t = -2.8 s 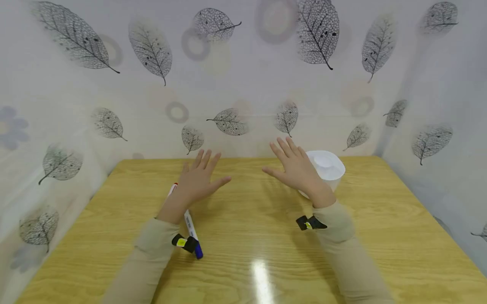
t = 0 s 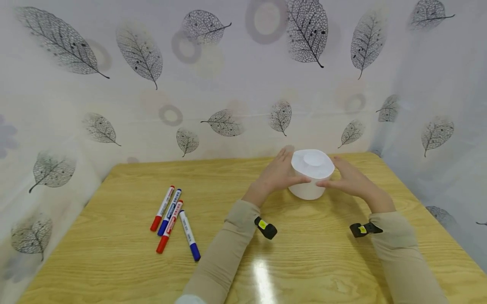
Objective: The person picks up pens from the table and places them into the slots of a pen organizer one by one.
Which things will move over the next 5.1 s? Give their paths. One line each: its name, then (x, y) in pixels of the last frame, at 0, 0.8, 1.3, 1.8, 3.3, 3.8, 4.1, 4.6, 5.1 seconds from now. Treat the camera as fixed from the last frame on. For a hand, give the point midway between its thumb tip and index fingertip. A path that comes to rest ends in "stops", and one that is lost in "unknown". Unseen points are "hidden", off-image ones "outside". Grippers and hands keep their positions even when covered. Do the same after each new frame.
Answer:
white round pen organizer: (310, 174) (299, 179) (291, 180) (280, 182) (250, 183) stops
left hand: (303, 166) (290, 171) (282, 174) (272, 178) (239, 178) (232, 181) (221, 189) (191, 211) (183, 217)
right hand: (319, 171) (306, 177) (299, 178) (289, 180) (262, 179) stops

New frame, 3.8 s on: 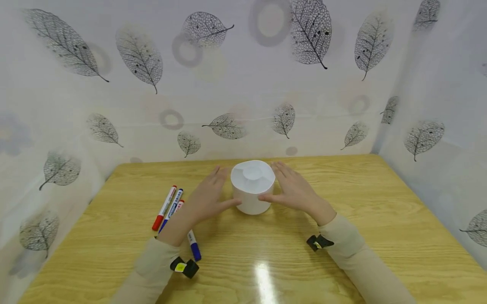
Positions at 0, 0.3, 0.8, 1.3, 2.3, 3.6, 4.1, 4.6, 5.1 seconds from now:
blue-capped marker: (193, 241) (193, 241) (193, 241) (193, 241) (190, 231) (220, 170) (223, 159) (241, 183) (241, 183)
left hand: (235, 185) (223, 193) (192, 216) (185, 223) (201, 218) (213, 161) (216, 154) (225, 163) (203, 173)

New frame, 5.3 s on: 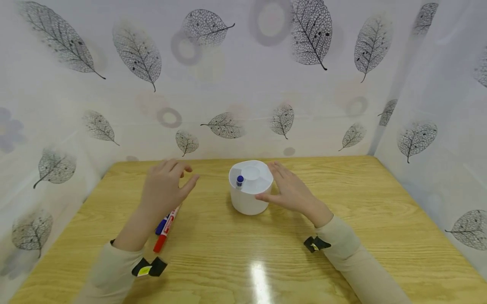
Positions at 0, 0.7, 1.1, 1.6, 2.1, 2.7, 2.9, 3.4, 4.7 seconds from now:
red-capped marker with red label: (167, 228) (167, 228) (167, 228) (174, 233) (175, 237) (188, 222) (193, 217) (201, 199) (228, 148)
left hand: (193, 176) (178, 202) (175, 211) (178, 217) (182, 218) (190, 206) (193, 201) (201, 186) (224, 144)

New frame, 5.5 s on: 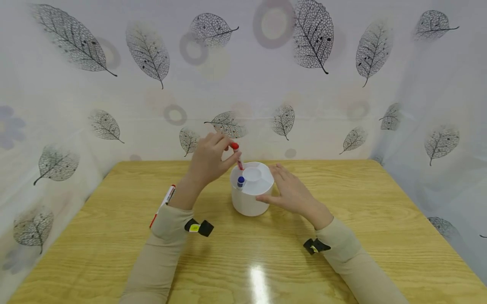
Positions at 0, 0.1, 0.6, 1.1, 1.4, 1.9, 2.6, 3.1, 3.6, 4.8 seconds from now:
blue-capped marker: (169, 200) (169, 200) (169, 200) (169, 200) (169, 200) (169, 200) (173, 212) (176, 210) (184, 201) (221, 183)
left hand: (236, 151) (235, 151) (219, 166) (200, 181) (187, 187) (178, 194) (177, 202) (184, 201) (188, 192) (213, 183)

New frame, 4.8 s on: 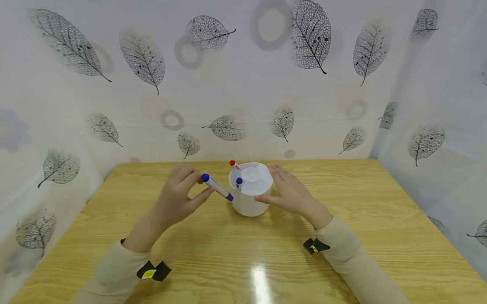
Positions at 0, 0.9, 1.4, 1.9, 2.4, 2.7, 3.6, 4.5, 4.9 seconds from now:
blue-capped marker: (218, 187) (236, 187) (245, 190) stops
red-capped white marker: (156, 226) (156, 226) (156, 226) (156, 226) (156, 226) (156, 226) (161, 204) (164, 194) (167, 185)
left hand: (210, 187) (223, 185) (213, 179) (193, 176) (179, 178) (173, 184) (171, 198) (176, 190) (179, 183)

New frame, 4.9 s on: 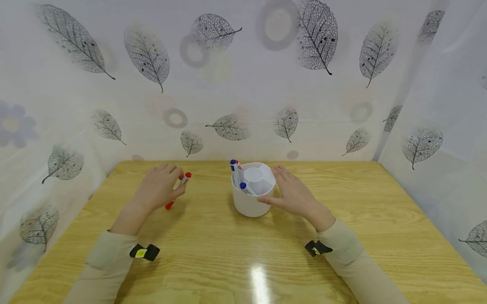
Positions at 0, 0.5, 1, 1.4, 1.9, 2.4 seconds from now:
red-capped white marker: (179, 191) (188, 176) hidden (234, 190) (268, 177) (250, 175)
left hand: (182, 182) (184, 177) (193, 171) (215, 164) (244, 160) (248, 159)

